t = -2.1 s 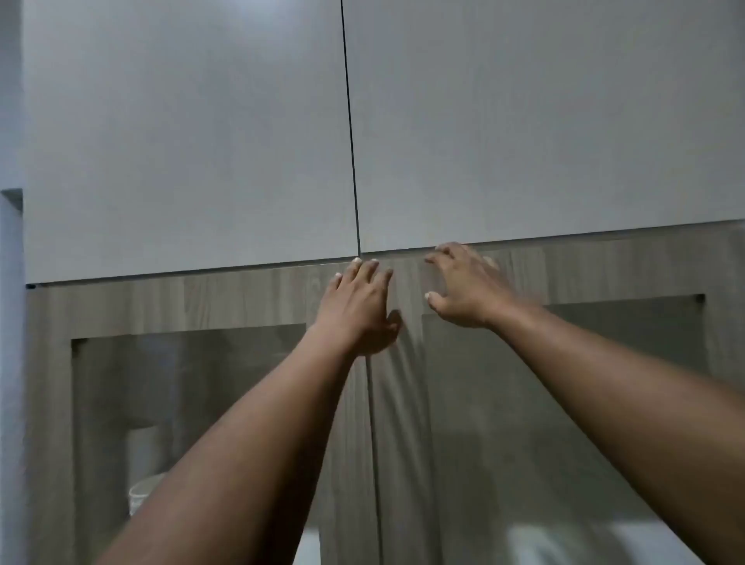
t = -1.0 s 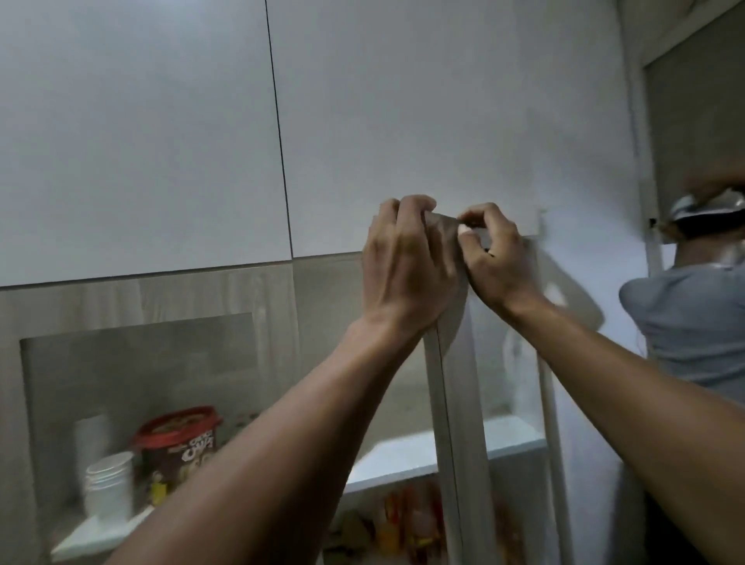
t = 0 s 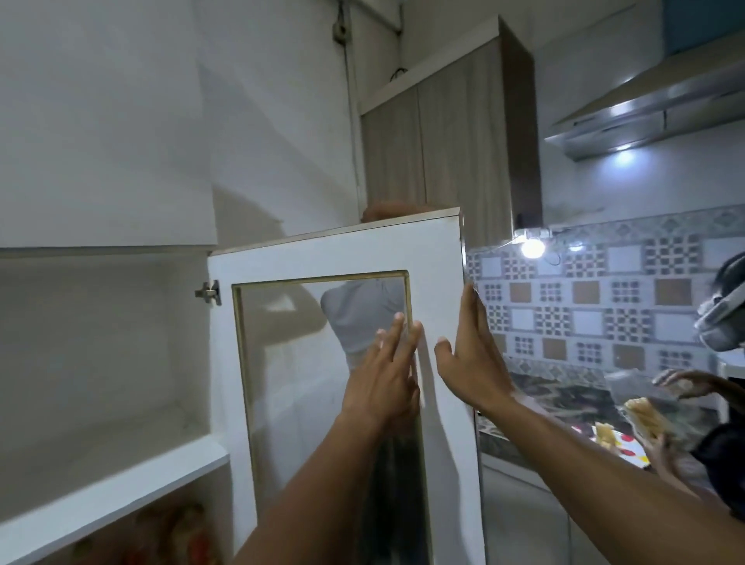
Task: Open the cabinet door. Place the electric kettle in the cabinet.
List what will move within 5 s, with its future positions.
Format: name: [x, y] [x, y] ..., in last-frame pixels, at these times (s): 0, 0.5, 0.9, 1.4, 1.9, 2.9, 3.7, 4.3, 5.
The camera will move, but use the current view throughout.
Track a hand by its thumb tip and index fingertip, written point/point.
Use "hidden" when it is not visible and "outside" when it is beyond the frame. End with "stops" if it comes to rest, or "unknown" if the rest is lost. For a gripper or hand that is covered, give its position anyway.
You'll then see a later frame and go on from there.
glass-paneled cabinet door: [343, 431] [348, 421] [350, 454] [322, 425] stops
left hand: [421, 373]/[414, 318] [432, 372]/[424, 321] [411, 393]/[409, 338] outside unknown
right hand: [437, 334]/[475, 279] [442, 334]/[475, 287] [432, 350]/[455, 290] [7, 522]/[5, 454] unknown

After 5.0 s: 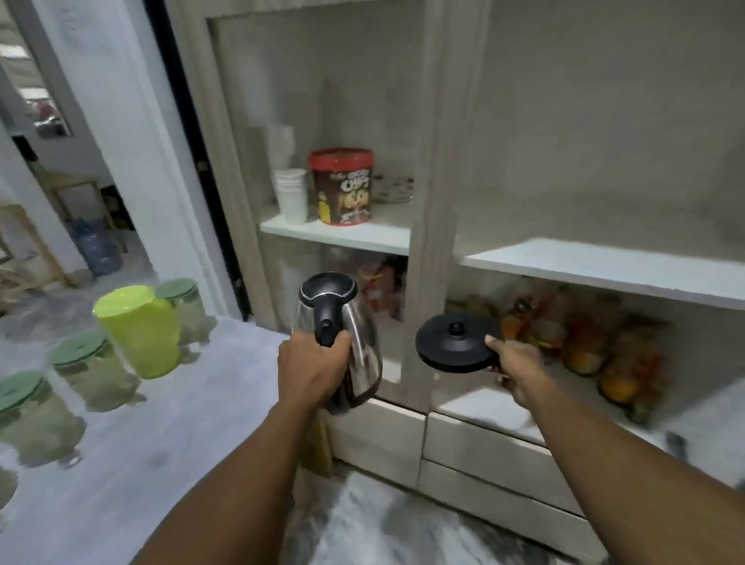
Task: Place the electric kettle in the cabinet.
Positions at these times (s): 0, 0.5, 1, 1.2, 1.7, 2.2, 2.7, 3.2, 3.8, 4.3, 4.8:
steel electric kettle: [336, 340] [575, 240] [618, 148] [598, 151] [585, 172] stops
black kettle base with plug: [459, 340] [677, 227] [670, 184] [650, 189] [639, 206] stops
left hand: [348, 329]/[343, 356] [603, 185]/[589, 219] [661, 95]/[640, 121] [631, 119]/[617, 139] [614, 144]/[605, 160] [622, 161]/[578, 164] [637, 180]/[611, 149] [612, 230]/[589, 177] [618, 226]/[592, 174] [609, 201]/[592, 165] [614, 171]/[582, 153]
right hand: [484, 340]/[487, 350] [722, 223]/[723, 235] [691, 181]/[700, 192] [666, 183]/[673, 197] [647, 205]/[659, 215] [627, 221]/[639, 207] [666, 222]/[677, 208] [657, 263]/[674, 235] [689, 253]/[700, 224] [682, 236]/[706, 219] [652, 215]/[676, 201]

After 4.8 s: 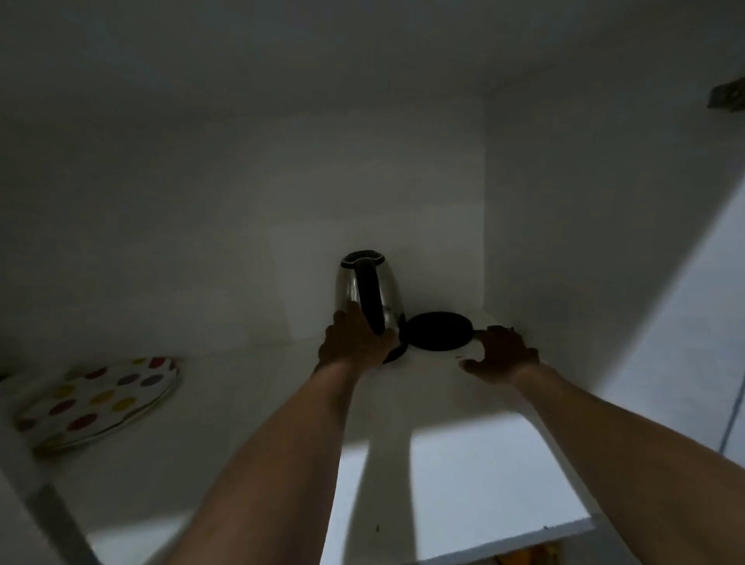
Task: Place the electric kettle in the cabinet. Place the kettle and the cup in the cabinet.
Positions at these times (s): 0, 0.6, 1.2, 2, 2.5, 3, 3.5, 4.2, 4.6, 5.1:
steel electric kettle: [369, 303] [375, 307] [404, 283] [470, 278] stops
black kettle base with plug: [439, 331] [450, 327] [467, 324] [474, 335] stops
left hand: [395, 328]/[353, 304] [396, 298]/[376, 301] [416, 281]/[402, 275] [483, 278]/[466, 271] [499, 279]/[466, 277] [404, 338]/[385, 348] unknown
right hand: [458, 363]/[472, 331] [465, 343]/[466, 325] [479, 343]/[478, 332] [493, 355]/[489, 342] [490, 358]/[490, 342] [431, 351]/[428, 334] outside outside outside outside

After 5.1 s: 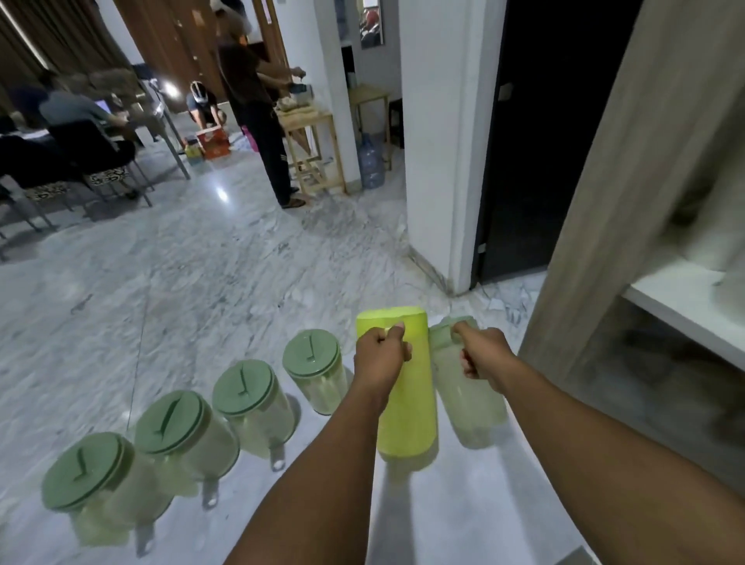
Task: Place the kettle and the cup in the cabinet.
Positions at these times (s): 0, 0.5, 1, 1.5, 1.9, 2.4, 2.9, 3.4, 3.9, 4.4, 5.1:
large lime-yellow pitcher: [399, 382] outside hidden hidden hidden hidden hidden hidden hidden hidden hidden
clear jug with green lid: [468, 382] outside hidden hidden hidden hidden hidden hidden hidden hidden hidden
clear jug with green lid: [317, 370] [317, 370] [317, 370] [317, 370] [317, 370] [317, 370] [317, 370] [317, 370] [317, 370] [317, 371] [415, 445]
clear jug with green lid: [254, 405] [254, 405] [254, 405] [254, 405] [254, 405] [254, 405] [254, 405] [254, 405] [254, 405] [253, 401] [285, 463]
left hand: [402, 322]/[399, 343] outside unknown
right hand: [454, 328]/[460, 343] outside unknown

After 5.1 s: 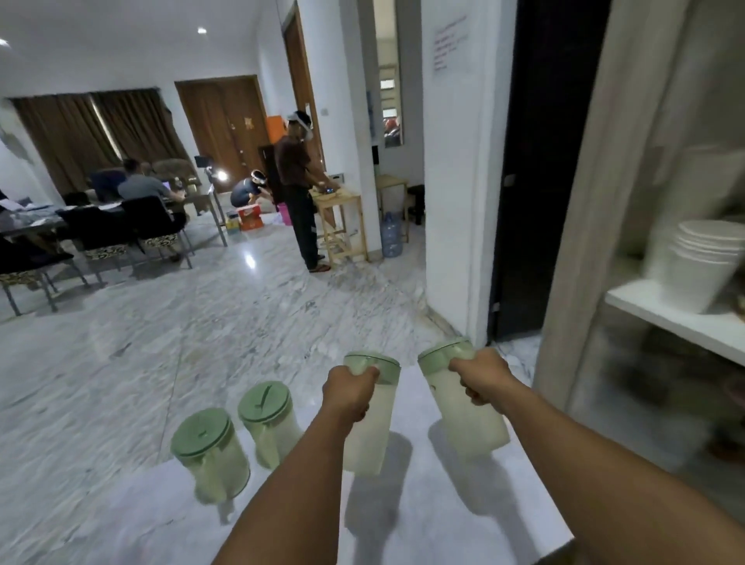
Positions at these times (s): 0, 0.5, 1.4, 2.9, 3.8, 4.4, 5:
clear jug with green lid: [463, 398] hidden hidden outside stops
clear jug with green lid: [369, 412] outside hidden outside stops
clear jug with green lid: [270, 422] [270, 422] [270, 422] [270, 422] [270, 422] [269, 419] [302, 450]
clear jug with green lid: [211, 454] [211, 454] [211, 454] [211, 454] [211, 454] [207, 448] [225, 490]
left hand: [376, 368]/[366, 384] outside unknown

